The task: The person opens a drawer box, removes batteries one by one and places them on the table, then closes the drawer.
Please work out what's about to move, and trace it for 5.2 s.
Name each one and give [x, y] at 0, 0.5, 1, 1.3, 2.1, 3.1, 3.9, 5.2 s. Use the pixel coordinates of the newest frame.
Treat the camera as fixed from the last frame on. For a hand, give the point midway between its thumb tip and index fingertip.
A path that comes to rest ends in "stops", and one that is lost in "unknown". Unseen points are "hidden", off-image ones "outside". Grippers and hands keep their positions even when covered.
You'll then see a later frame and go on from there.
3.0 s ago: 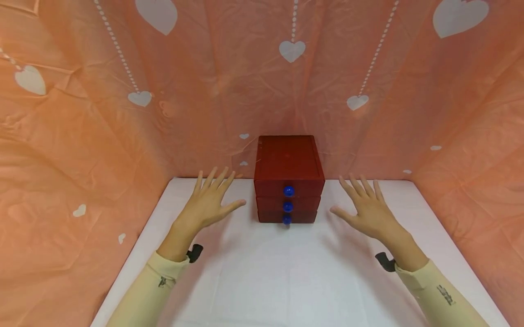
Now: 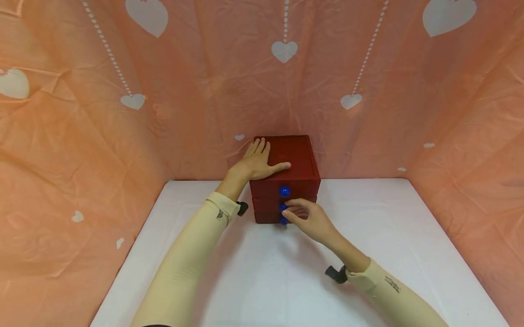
red drawer with blue knob: [285, 189] [285, 189] [285, 189] [285, 189] [285, 188] [285, 194] [286, 199] [286, 206]
right hand: [281, 211] [279, 205] [276, 197] [277, 194] [277, 195] [278, 208] [279, 219] [280, 236]

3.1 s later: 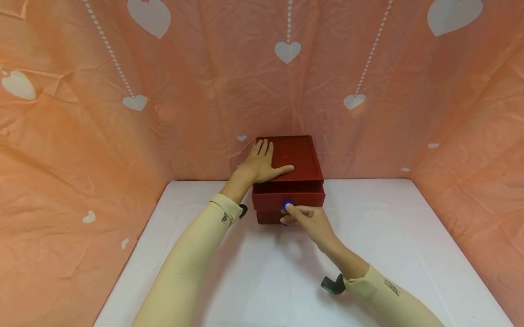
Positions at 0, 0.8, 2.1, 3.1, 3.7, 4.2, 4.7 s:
red drawer with blue knob: [288, 195] [289, 200] [290, 208] [291, 215] stops
right hand: [281, 210] [282, 221] [284, 238] [286, 253] [287, 258] [287, 259] [290, 271]

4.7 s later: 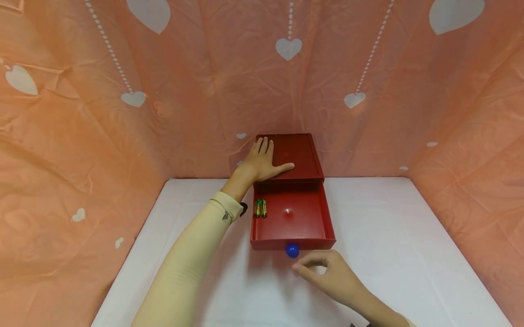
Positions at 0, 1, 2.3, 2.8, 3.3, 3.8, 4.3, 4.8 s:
right hand: [289, 269] [280, 243] [266, 210] [265, 211] [262, 211] [263, 208] [263, 212] [262, 214]

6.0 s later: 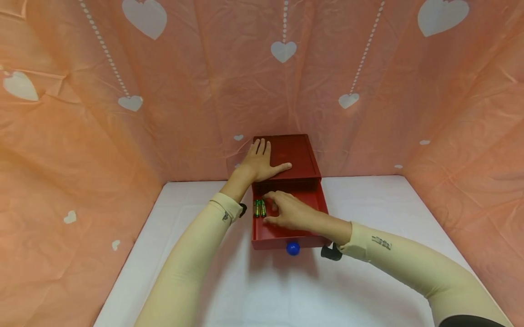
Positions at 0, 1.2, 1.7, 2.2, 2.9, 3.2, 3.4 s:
green and gold battery: [264, 209] [263, 213] [265, 214] [272, 209] [286, 203] [295, 200] [300, 197]
right hand: [260, 211] [260, 215] [261, 216] [268, 213] [283, 207] [292, 204] [297, 201]

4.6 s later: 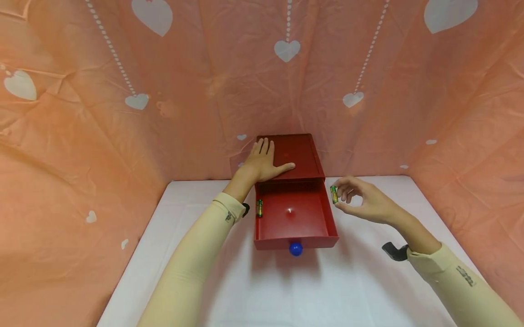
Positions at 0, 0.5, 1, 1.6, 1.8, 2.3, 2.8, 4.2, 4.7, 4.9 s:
green and gold battery: [334, 194] [337, 200] [341, 208] [341, 213] stops
right hand: [332, 199] [335, 204] [340, 212] [341, 216] [340, 216] [339, 217] [338, 217] [338, 214] [340, 206] [339, 202]

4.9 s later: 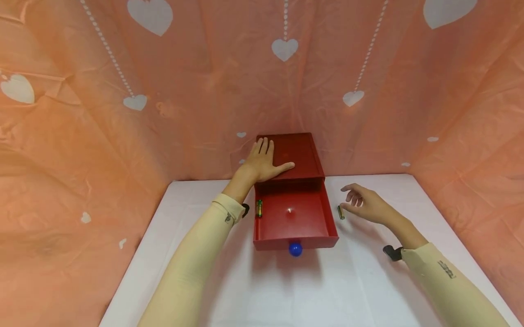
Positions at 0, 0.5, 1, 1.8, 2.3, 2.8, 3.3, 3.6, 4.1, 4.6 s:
right hand: [340, 201] [337, 193] [331, 189] [309, 194] [293, 201] [283, 204] [277, 208] [272, 210] [268, 211] [262, 212]

